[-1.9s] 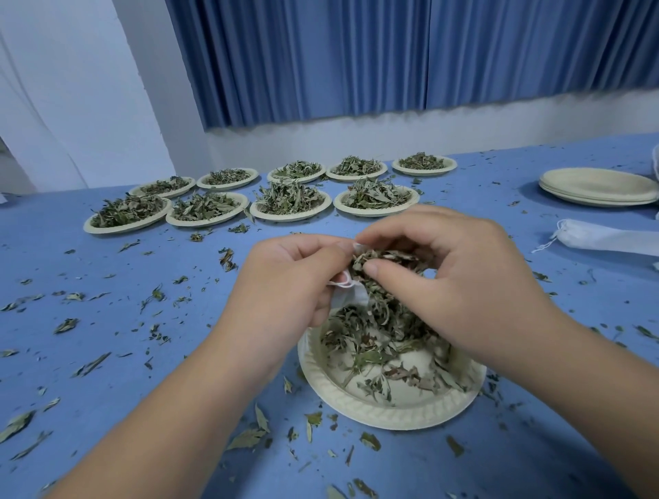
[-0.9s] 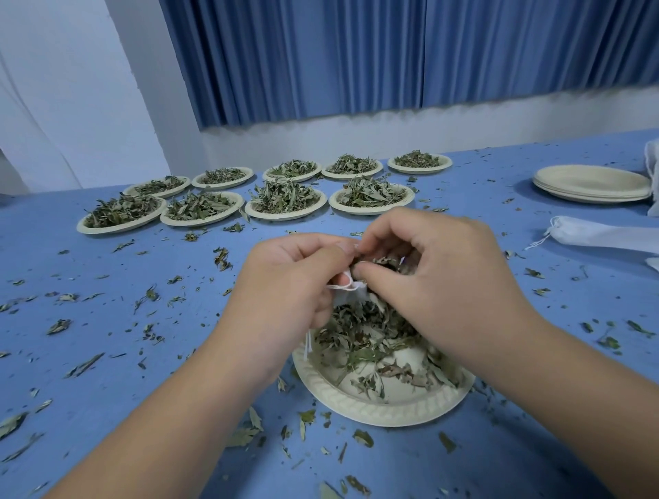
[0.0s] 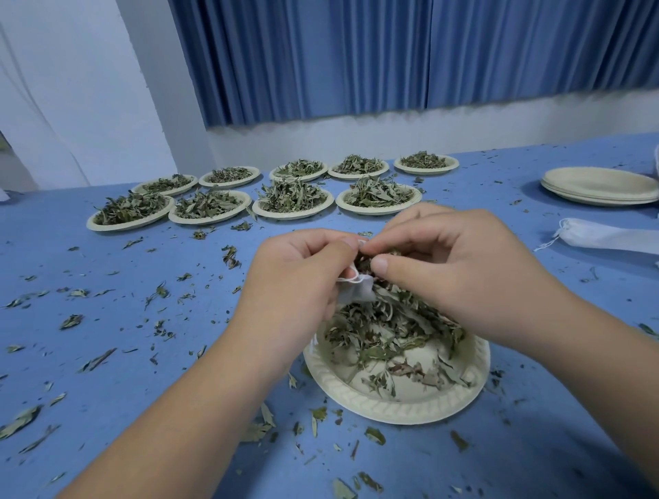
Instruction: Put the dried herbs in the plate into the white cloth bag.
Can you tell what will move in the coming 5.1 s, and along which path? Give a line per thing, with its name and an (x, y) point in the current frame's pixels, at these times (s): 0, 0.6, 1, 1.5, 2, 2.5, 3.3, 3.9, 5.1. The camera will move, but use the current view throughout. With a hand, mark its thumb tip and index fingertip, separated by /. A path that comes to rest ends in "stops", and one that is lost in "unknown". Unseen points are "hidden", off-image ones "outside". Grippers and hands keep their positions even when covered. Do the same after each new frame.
white cloth drawstring bag: (355, 290) (370, 293) (355, 285) (341, 273) (364, 293) (355, 287) (371, 288) (361, 285) (333, 254)
handful of dried herbs: (373, 264) (367, 260) (364, 257) (351, 248) (389, 267) (367, 259) (392, 253) (364, 255) hidden
left hand: (353, 245)/(371, 252) (369, 248)/(388, 260) (344, 238)/(366, 246) (327, 229)/(346, 235) (357, 244)/(383, 252) (347, 241)/(368, 246) (360, 242)/(383, 247) (351, 238)/(371, 243) (314, 222)/(337, 224)
right hand: (367, 263)/(356, 249) (366, 269)/(391, 257) (380, 237)/(378, 221) (384, 285)/(384, 257) (371, 274)/(378, 265) (373, 282)/(358, 251) (368, 264)/(379, 254) (366, 271)/(356, 259) (325, 242)/(315, 231)

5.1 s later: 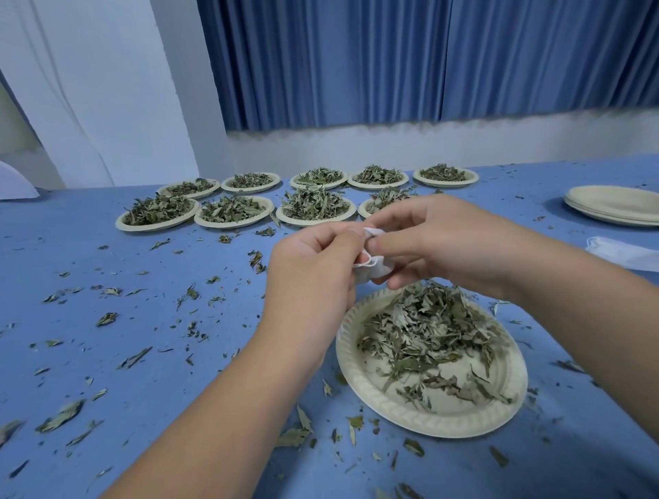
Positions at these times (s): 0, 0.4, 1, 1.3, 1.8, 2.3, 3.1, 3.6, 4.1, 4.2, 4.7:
white cloth drawstring bag: (372, 265) (380, 268) (374, 270) (377, 284) (390, 273) (375, 258) (361, 264) stops
left hand: (355, 234)/(378, 237) (364, 238)/(387, 238) (360, 235)/(377, 247) (364, 240)/(391, 248) (372, 238)/(395, 255) (351, 222)/(371, 235) (338, 231)/(360, 246) (338, 231)/(355, 247) (334, 229)/(348, 242) (334, 229)/(346, 242) (339, 234)/(355, 249)
right hand: (364, 254)/(355, 242) (376, 270)/(373, 255) (369, 255)/(360, 253) (376, 257)/(371, 266) (401, 272)/(372, 259) (443, 289)/(430, 267) (409, 304)/(400, 259) (429, 255)/(417, 257) (399, 283)/(400, 289) (399, 281)/(402, 288) (411, 253)/(414, 262)

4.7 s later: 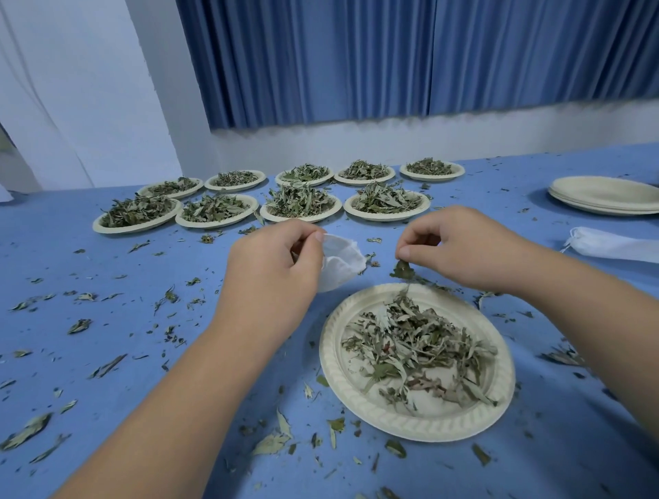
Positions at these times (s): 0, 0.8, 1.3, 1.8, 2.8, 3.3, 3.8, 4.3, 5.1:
white cloth drawstring bag: (339, 261) (338, 265) (338, 266) (339, 265) (337, 264) (352, 275) (378, 280) (384, 288) (377, 293)
handful of dried herbs: hidden hidden (420, 328) (409, 326) (420, 303) (437, 270) (426, 280) (413, 275) (414, 276)
left hand: (317, 231)/(334, 246) (319, 233)/(338, 244) (318, 234)/(338, 246) (320, 232)/(338, 249) (319, 232)/(338, 246) (334, 243)/(346, 252) (365, 259)/(373, 269) (380, 268)/(398, 283) (371, 255)/(397, 259)
right hand: (394, 248)/(396, 258) (443, 290)/(431, 294) (414, 303)/(405, 292) (375, 345)/(366, 309) (384, 305)/(373, 303) (393, 275)/(393, 277) (387, 282)/(381, 285) (383, 280)/(387, 278) (375, 278)/(365, 276)

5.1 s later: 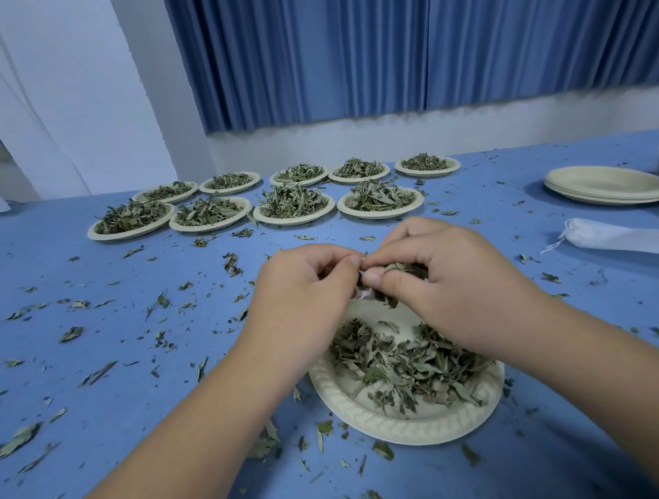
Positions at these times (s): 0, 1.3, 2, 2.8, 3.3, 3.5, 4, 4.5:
white cloth drawstring bag: (362, 292) (366, 295) (361, 293) (357, 288) (369, 295) (363, 292) (386, 296) (338, 264)
handful of dried herbs: (399, 274) (402, 265) (403, 271) (377, 264) hidden hidden hidden (329, 241)
handful of dried herbs: hidden hidden hidden hidden hidden hidden (423, 359) (423, 346)
left hand: (357, 253)/(381, 257) (356, 252)/(379, 258) (351, 249)/(376, 260) (347, 244)/(367, 252) (361, 249)/(386, 256) (356, 247)/(380, 253) (378, 251)/(403, 259) (312, 219)/(340, 225)
right hand: (360, 277)/(350, 276) (359, 275)/(374, 267) (362, 270)/(359, 270) (362, 279)/(359, 260) (366, 267)/(362, 270) (360, 274)/(364, 269) (374, 273)/(396, 264) (372, 394)/(400, 334)

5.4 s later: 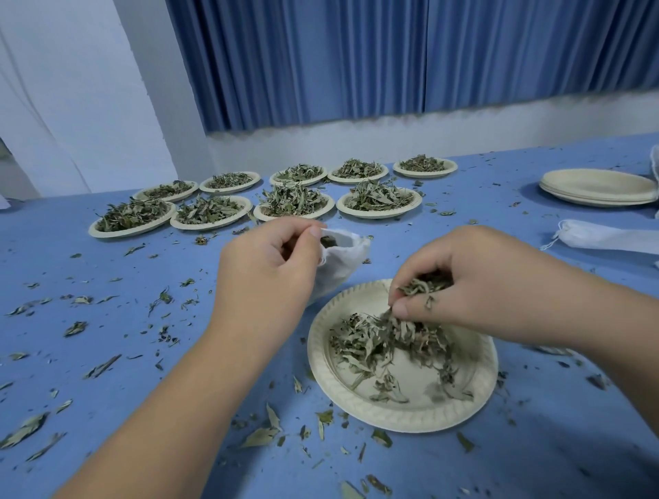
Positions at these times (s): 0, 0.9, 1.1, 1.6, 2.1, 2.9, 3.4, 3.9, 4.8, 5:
white cloth drawstring bag: (338, 259) (362, 286) (367, 291) (370, 295) (365, 291) (365, 286) (372, 291) (368, 291) (370, 284) (363, 282)
handful of dried herbs: (423, 293) (415, 252) (413, 258) (405, 265) (400, 264) (384, 275) (389, 272) (382, 273) (384, 265) (382, 260)
left hand: (315, 226)/(337, 234) (355, 237)/(377, 246) (363, 245)/(385, 252) (366, 250)/(392, 257) (362, 246)/(385, 254) (358, 244)/(384, 256) (368, 247)/(390, 256) (366, 246)/(385, 253) (362, 243)/(385, 248) (351, 237)/(376, 244)
right hand: (380, 309)/(383, 306) (375, 263)/(382, 258) (372, 273)/(384, 266) (371, 285)/(363, 262) (378, 280)/(361, 253) (366, 260)/(347, 257) (379, 267)/(382, 265) (375, 274)/(368, 261) (382, 254)/(366, 230) (375, 314)/(358, 240)

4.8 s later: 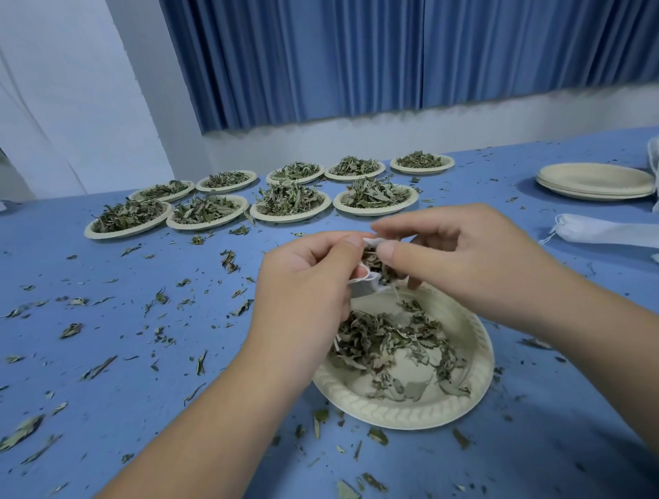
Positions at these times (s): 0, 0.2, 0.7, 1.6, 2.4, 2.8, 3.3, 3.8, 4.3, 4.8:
white cloth drawstring bag: (364, 282) (358, 279) (364, 282) (378, 289) (357, 274) (351, 270) (338, 264) (331, 265) (335, 270) (335, 272)
handful of dried herbs: (379, 262) (376, 257) (372, 255) hidden (352, 248) hidden hidden hidden hidden hidden
left hand: (356, 240)/(379, 245) (345, 235)/(370, 241) (354, 239)/(375, 243) (367, 243)/(387, 261) (338, 232)/(361, 240) (336, 236)/(357, 240) (323, 233)/(343, 236) (315, 232)/(331, 245) (318, 233)/(339, 243) (317, 231)/(340, 239)
right hand: (375, 251)/(360, 227) (369, 311)/(352, 238) (373, 267)/(365, 248) (375, 275)/(366, 269) (360, 250)/(346, 220) (334, 258)/(335, 258) (334, 272)/(315, 261) (330, 263)/(315, 256) (341, 267)/(334, 243) (351, 257)/(351, 267)

